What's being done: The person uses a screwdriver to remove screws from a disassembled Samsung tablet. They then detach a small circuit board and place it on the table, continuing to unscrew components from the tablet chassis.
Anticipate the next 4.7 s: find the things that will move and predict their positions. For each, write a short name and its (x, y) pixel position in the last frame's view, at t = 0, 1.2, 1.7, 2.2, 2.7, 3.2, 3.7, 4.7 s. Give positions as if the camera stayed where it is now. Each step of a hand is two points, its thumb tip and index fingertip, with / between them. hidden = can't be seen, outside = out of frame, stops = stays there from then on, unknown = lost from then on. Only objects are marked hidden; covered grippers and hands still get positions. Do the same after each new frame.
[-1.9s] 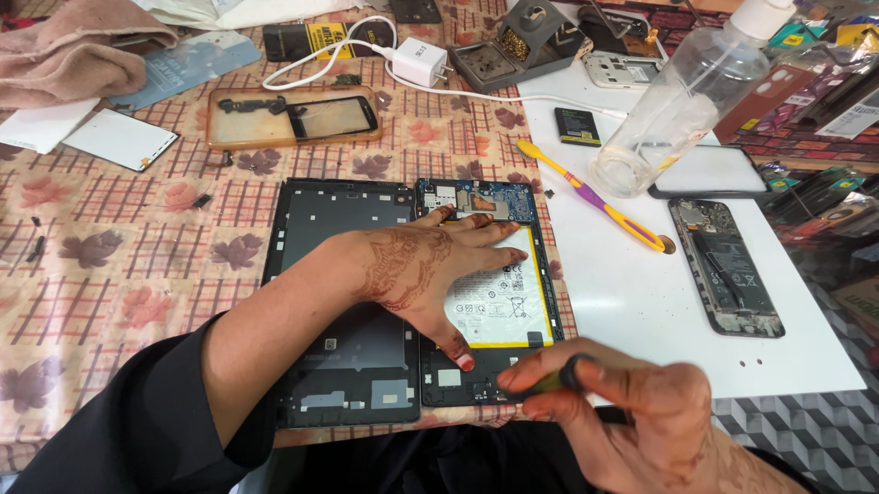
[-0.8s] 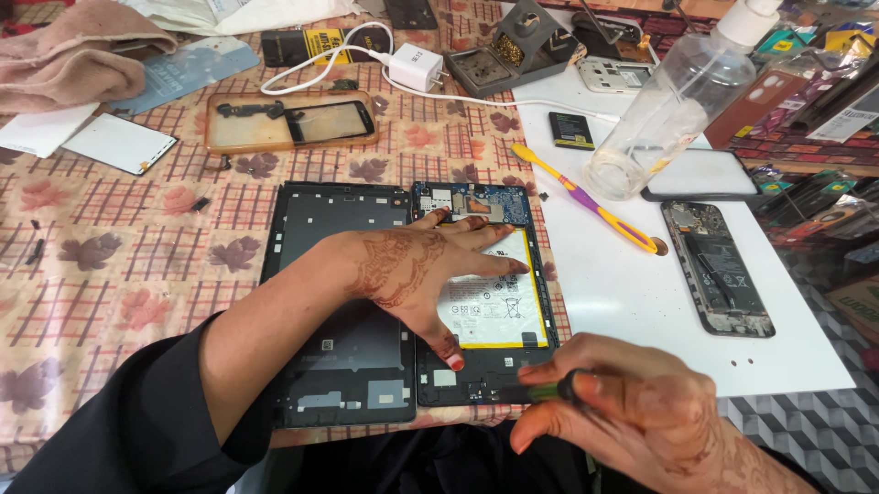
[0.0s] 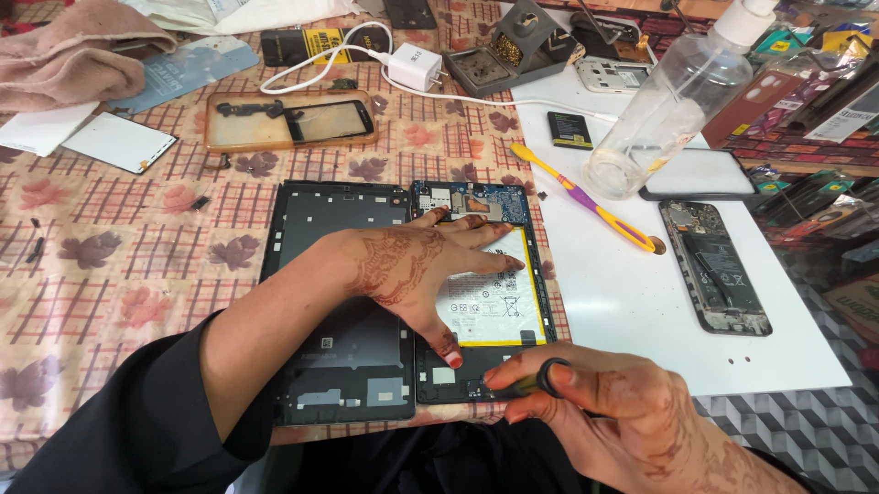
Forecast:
green and black precision screwdriver: (523, 386) (410, 240) (379, 229) (379, 228) (528, 276) (561, 322) stops
left hand: (440, 368)/(512, 262) (318, 256)/(300, 206) (320, 256)/(305, 209) (317, 257)/(306, 209) (409, 261)/(389, 217) (479, 369)/(439, 317) stops
right hand: (526, 404)/(540, 349) (413, 254)/(468, 185) (376, 245)/(427, 189) (376, 243)/(430, 187) (523, 297)/(581, 220) (560, 341)/(600, 253) stops

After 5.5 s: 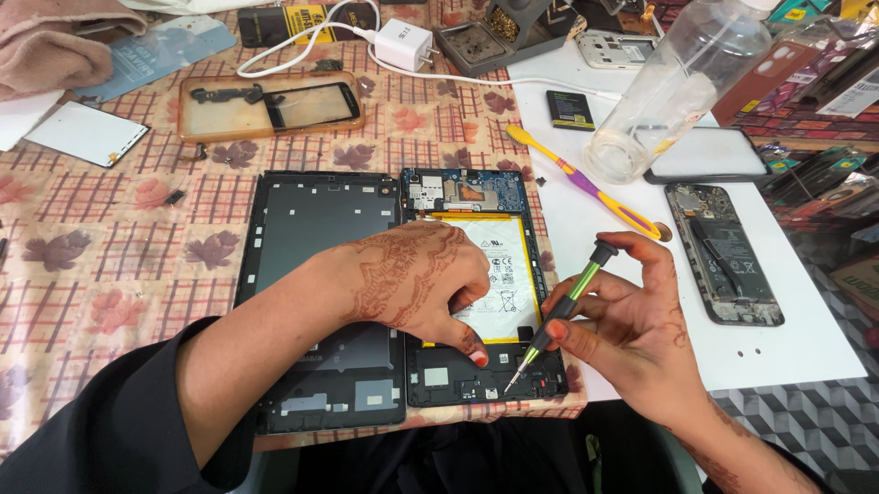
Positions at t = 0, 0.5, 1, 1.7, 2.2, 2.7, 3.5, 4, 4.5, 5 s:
green and black precision screwdriver: (560, 312) (562, 314) (564, 315) (579, 344) (565, 418) (553, 396) (560, 365) (575, 377) (568, 381) (571, 393)
right hand: (559, 331)/(602, 240) (560, 335)/(602, 242) (561, 337)/(609, 243) (569, 371)/(663, 292) (612, 411)/(536, 397) (574, 392)/(562, 391) (566, 383)/(617, 324) (584, 393)/(647, 364) (569, 412)/(580, 357) (587, 403)/(611, 349)

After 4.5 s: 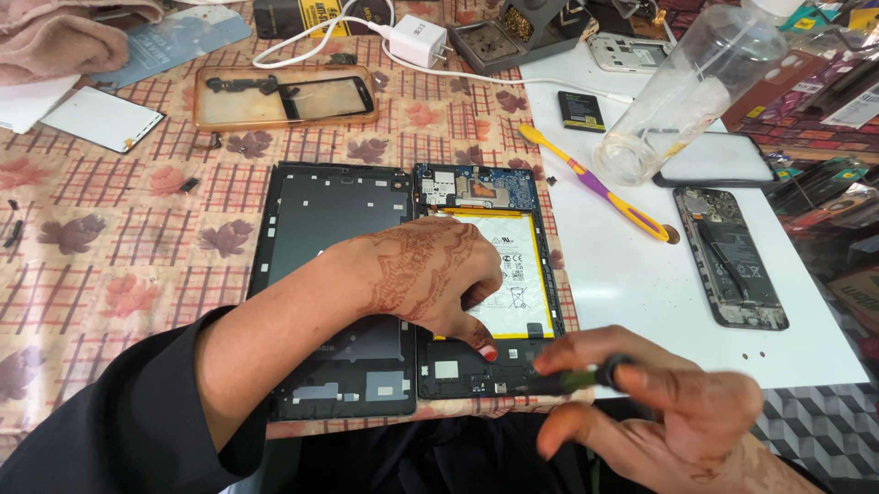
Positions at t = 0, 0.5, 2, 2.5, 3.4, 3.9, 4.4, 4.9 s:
green and black precision screwdriver: (571, 380) (575, 391) (577, 384) (575, 389) (568, 383) (519, 296) (434, 212) (409, 235)
left hand: (484, 364)/(444, 314) (485, 361)/(449, 312) (479, 357)/(453, 308) (477, 356)/(451, 307) (424, 253)/(398, 217) (337, 258)/(319, 212) (310, 295)/(321, 243) (324, 283)/(322, 237)
right hand: (572, 410)/(585, 356) (590, 402)/(616, 349) (615, 350)/(620, 333) (554, 426)/(640, 380) (530, 411)/(604, 350) (509, 340)/(558, 229) (423, 233)/(482, 148) (407, 245)/(467, 186)

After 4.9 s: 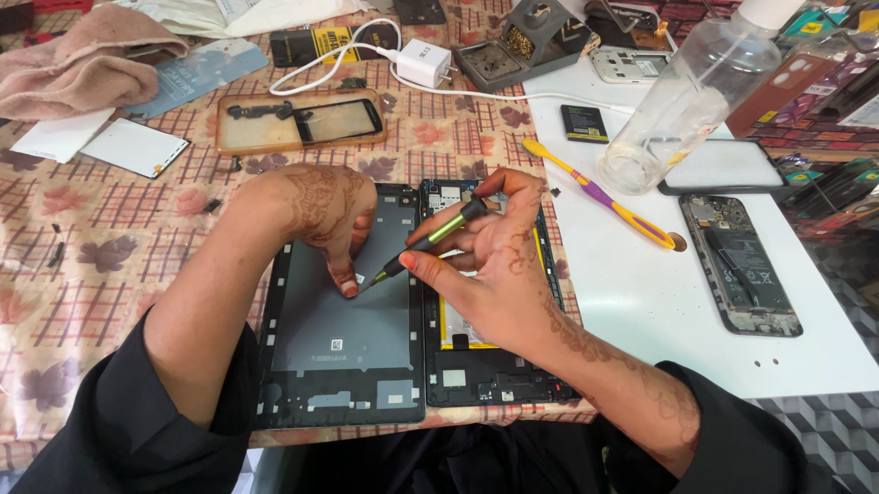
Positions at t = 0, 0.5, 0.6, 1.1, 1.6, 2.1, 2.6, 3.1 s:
green and black precision screwdriver: (419, 248) (409, 255) (408, 256) (408, 255) (446, 266) (589, 316) (586, 331) (580, 334)
left hand: (338, 297)/(337, 252) (351, 288)/(332, 251) (351, 287)/(332, 250) (351, 288)/(332, 249) (356, 289)/(342, 250) (464, 355)/(425, 305) (483, 373)/(413, 314) (484, 374)/(416, 318)
right hand: (418, 258)/(474, 200) (412, 268)/(463, 218) (409, 270)/(461, 220) (411, 269)/(461, 218) (452, 276)/(511, 221) (601, 317)/(656, 260) (600, 329)/(645, 273) (594, 334)/(637, 283)

